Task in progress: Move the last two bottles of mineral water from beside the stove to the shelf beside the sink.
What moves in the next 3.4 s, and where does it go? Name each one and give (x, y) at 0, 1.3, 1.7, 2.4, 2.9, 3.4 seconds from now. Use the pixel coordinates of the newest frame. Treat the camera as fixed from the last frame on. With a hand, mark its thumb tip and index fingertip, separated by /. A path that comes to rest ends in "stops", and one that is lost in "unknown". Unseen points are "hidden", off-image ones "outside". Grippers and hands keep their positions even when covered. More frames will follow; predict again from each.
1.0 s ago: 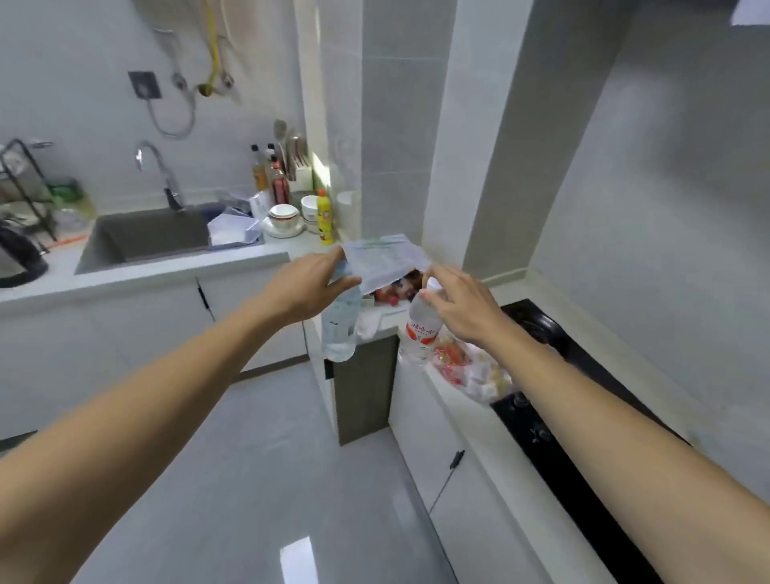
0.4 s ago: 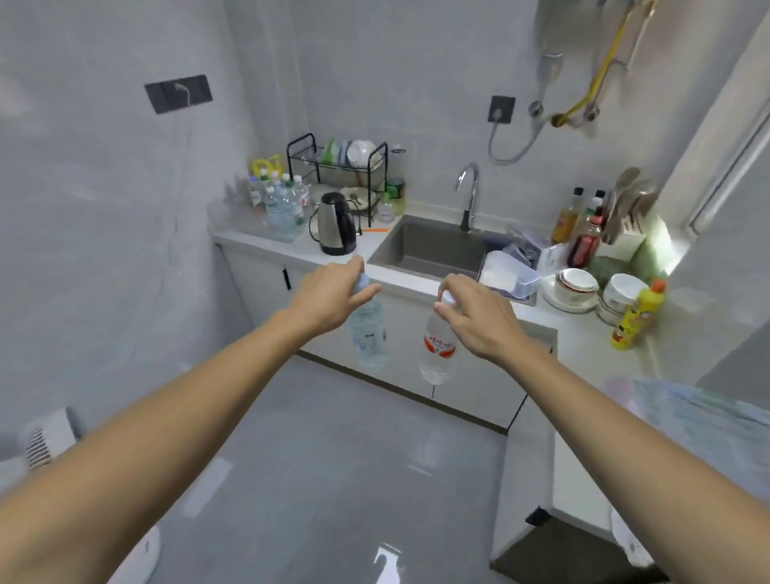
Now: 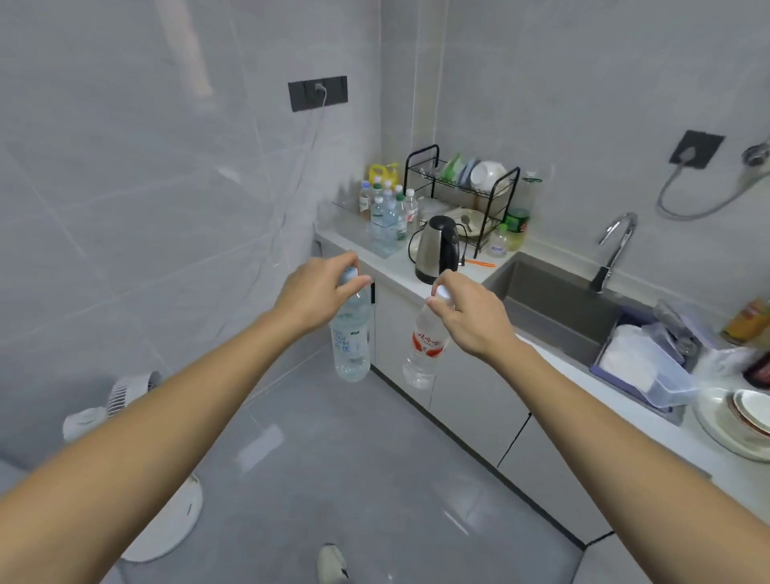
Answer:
clear water bottle with blue cap and pale blue label: (351, 332) (339, 165) (343, 177) (353, 199) stops
clear water bottle with red and white label: (427, 341) (356, 169) (356, 179) (362, 203) stops
left hand: (367, 276)/(351, 280) (343, 155)/(338, 151) (349, 170)/(347, 165) (360, 195)/(362, 190) stops
right hand: (430, 296)/(435, 298) (355, 154)/(360, 153) (355, 166)/(362, 166) (364, 196)/(369, 193) stops

